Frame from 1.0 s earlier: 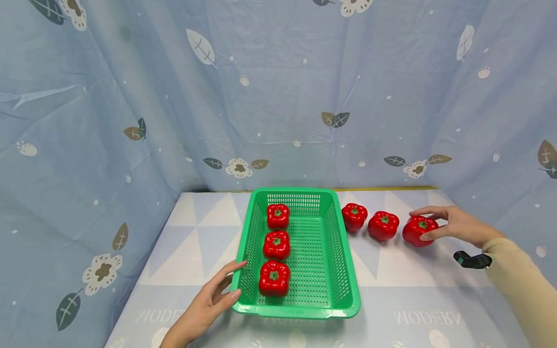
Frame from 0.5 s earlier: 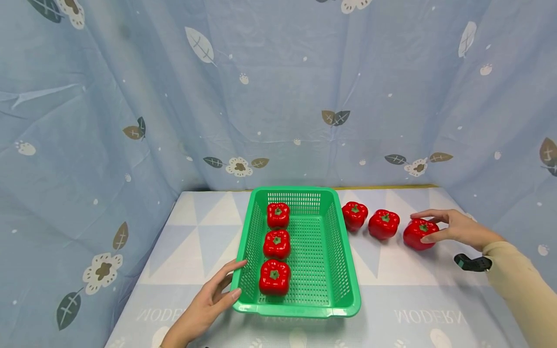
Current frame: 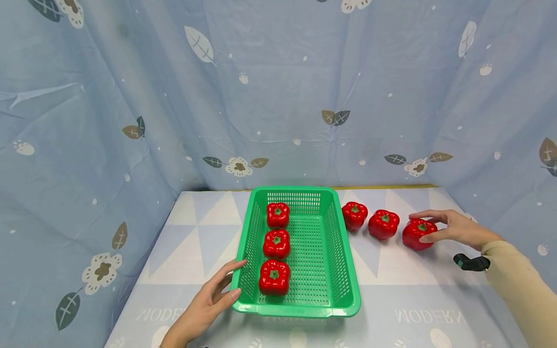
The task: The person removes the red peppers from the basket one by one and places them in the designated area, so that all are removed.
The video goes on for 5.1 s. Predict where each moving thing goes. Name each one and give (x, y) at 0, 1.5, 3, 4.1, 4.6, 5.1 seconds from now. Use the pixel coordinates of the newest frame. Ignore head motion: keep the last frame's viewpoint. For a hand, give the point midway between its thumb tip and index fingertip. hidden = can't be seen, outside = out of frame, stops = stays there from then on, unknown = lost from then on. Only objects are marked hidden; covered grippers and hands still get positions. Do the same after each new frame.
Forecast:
right hand: (415, 227) (418, 223) (377, 185) (321, 190) (302, 193) (288, 198)

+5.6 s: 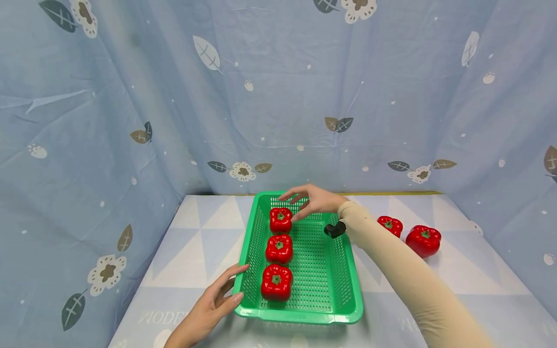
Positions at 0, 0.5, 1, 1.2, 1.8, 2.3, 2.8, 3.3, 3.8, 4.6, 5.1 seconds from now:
red bell pepper: (280, 220) (280, 220) (280, 220) (280, 220) (280, 220) (280, 220) (281, 218) (282, 216) (289, 214) (313, 205) (344, 205)
right hand: (283, 211) (277, 213) (274, 217) (272, 219) (272, 222) (271, 222) (272, 219) (272, 217) (279, 214) (304, 205) (335, 205)

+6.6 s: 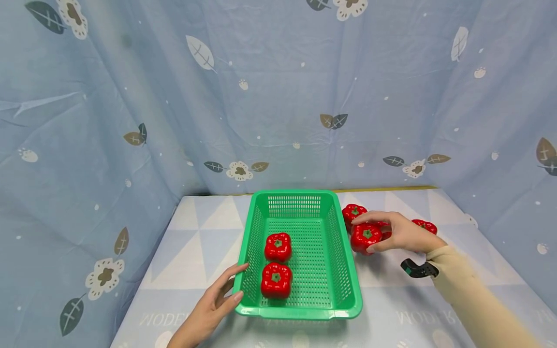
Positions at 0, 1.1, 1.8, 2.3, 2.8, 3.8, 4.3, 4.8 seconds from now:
red bell pepper: (366, 238) (367, 247) (365, 246) (363, 245) (366, 251) stops
right hand: (359, 238) (354, 248) (355, 247) (356, 245) (361, 233) (341, 212) (323, 207) (304, 213)

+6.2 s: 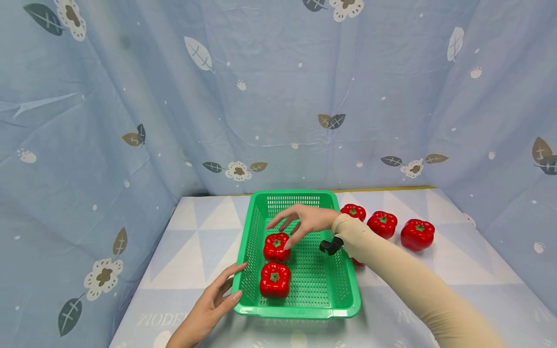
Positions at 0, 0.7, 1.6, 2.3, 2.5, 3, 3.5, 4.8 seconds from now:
red bell pepper: (277, 246) (276, 247) (276, 247) (276, 247) (277, 245) (280, 240) (284, 232) (313, 215)
right hand: (273, 238) (268, 246) (268, 250) (267, 250) (268, 249) (270, 243) (275, 235) (304, 215)

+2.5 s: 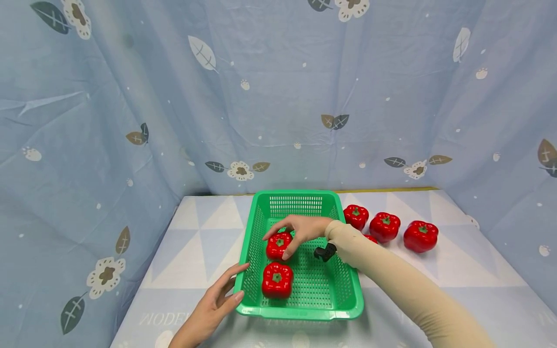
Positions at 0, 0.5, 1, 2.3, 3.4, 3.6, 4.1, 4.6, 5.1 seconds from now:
red bell pepper: (279, 246) (283, 240) (287, 232) (316, 215) (366, 209) (375, 211) (394, 217) (401, 230) (400, 245)
right hand: (270, 249) (273, 243) (277, 235) (308, 215) (362, 205) (370, 207) (389, 212) (396, 226) (397, 240)

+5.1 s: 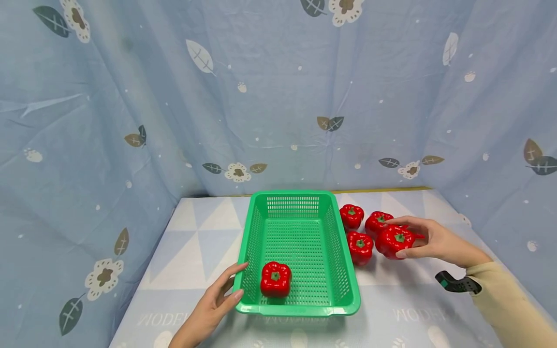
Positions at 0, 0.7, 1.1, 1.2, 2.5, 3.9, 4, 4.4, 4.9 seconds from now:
red bell pepper: (394, 242) (393, 253) (390, 256) stops
right hand: (391, 237) (387, 250) (385, 252) (384, 253) (385, 251) (378, 222) (374, 220) (353, 214) (328, 219)

